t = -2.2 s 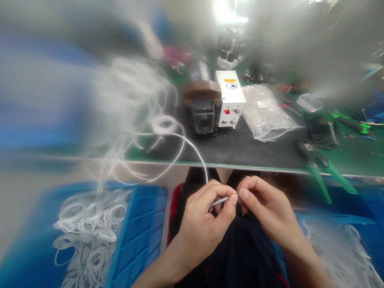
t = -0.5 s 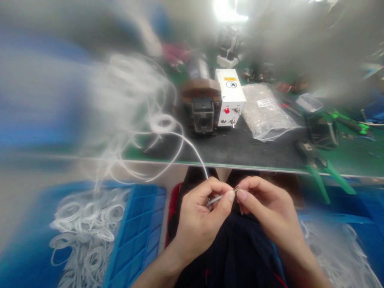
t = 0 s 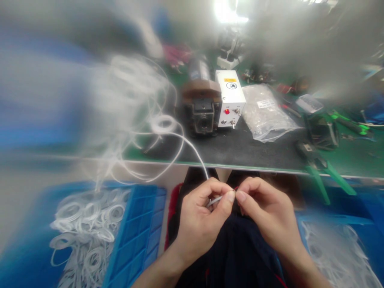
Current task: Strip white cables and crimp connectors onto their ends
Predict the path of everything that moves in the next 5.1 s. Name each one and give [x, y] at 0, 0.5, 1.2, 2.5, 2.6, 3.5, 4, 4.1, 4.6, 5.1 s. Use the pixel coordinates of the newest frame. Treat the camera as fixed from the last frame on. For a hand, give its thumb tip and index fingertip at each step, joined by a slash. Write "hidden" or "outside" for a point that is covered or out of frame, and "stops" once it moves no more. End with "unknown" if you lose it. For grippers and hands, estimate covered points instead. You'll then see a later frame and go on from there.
white coiled cable: [183, 138] [184, 137] [184, 136] [183, 137] [183, 137] [186, 137] [190, 136] [192, 135] [209, 133] [220, 131]
left hand: [230, 192]/[232, 199] [234, 198]/[234, 205] [231, 195]/[233, 201] [229, 202]/[234, 208] [229, 201]/[234, 208] [238, 190]/[241, 201] [246, 187]/[248, 197] [253, 186]/[256, 195] [292, 181]/[295, 189] [293, 177]/[297, 184]
right hand: [236, 190]/[238, 201] [238, 194]/[240, 202] [238, 191]/[239, 199] [235, 193]/[238, 202] [236, 194]/[238, 204] [244, 186]/[245, 195] [255, 184]/[254, 194] [262, 183]/[260, 193] [303, 181]/[299, 189] [304, 177]/[301, 183]

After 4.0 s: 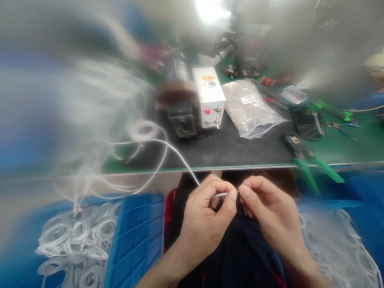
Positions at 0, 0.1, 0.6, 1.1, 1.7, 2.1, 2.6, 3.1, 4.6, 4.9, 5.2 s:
white coiled cable: [167, 143] [169, 143] [187, 138] [199, 135] [195, 135] [193, 135] [194, 135] [191, 136] [189, 135] [181, 135] [176, 134]
green-handled crimping pliers: [304, 156] [304, 156] [304, 156] [304, 156] [304, 156] [305, 155] [309, 166] [307, 166] [319, 162] [313, 161] [302, 157]
left hand: [232, 191]/[235, 202] [239, 189]/[242, 198] [280, 179]/[283, 187] [281, 173]/[286, 180] [285, 168]/[286, 175] [285, 165]/[288, 173] [289, 169]/[292, 176] [285, 171]/[291, 176] [283, 169]/[285, 177] [270, 164]/[270, 173] [261, 163]/[260, 172]
right hand: [241, 187]/[241, 197] [248, 185]/[247, 195] [291, 178]/[287, 186] [292, 172]/[290, 179] [289, 177]/[327, 159] [300, 176]/[320, 163] [289, 201]/[285, 188] [285, 199]/[286, 194] [291, 187]/[296, 181] [300, 181]/[327, 171] [291, 175]/[321, 164]

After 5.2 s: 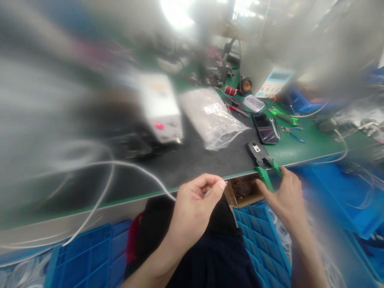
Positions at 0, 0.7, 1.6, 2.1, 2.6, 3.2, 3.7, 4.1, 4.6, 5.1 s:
white coiled cable: [113, 162] hidden [101, 171] [103, 171] [102, 171] [101, 172] [99, 173] [100, 173] [85, 176] [80, 178]
clear plastic connector: hidden hidden [225, 202] [222, 203] [221, 207] [220, 219] [220, 224] [216, 223] [186, 202] [147, 179]
right hand: [259, 181]/[282, 167] [231, 134]/[230, 137] [229, 200]/[228, 196] [226, 202]/[222, 194] [225, 210]/[221, 201] [223, 221]/[217, 214] [223, 225]/[219, 218] [218, 223]/[213, 218] [194, 224]/[188, 214] [142, 208]/[147, 217]

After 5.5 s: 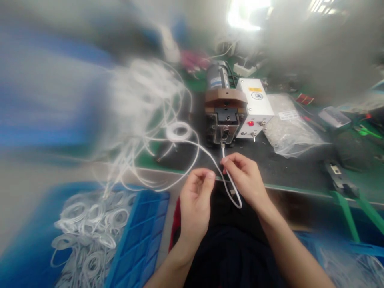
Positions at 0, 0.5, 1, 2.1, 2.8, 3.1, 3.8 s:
white coiled cable: [199, 146] [206, 205] [198, 145] stops
clear plastic connector: [223, 144] [223, 143] [222, 142] hidden [227, 175] [230, 181] [230, 185]
left hand: [212, 172]/[211, 174] [211, 174]/[211, 176] [211, 174]/[211, 177] [211, 173]/[210, 175] [220, 178]/[218, 169] [228, 187]/[229, 178] [228, 188]/[227, 180]
right hand: [222, 159]/[222, 167] [222, 157]/[222, 164] [222, 157]/[222, 164] [222, 151]/[220, 156] [230, 194]/[234, 209] [231, 202]/[235, 217] [234, 208]/[238, 222]

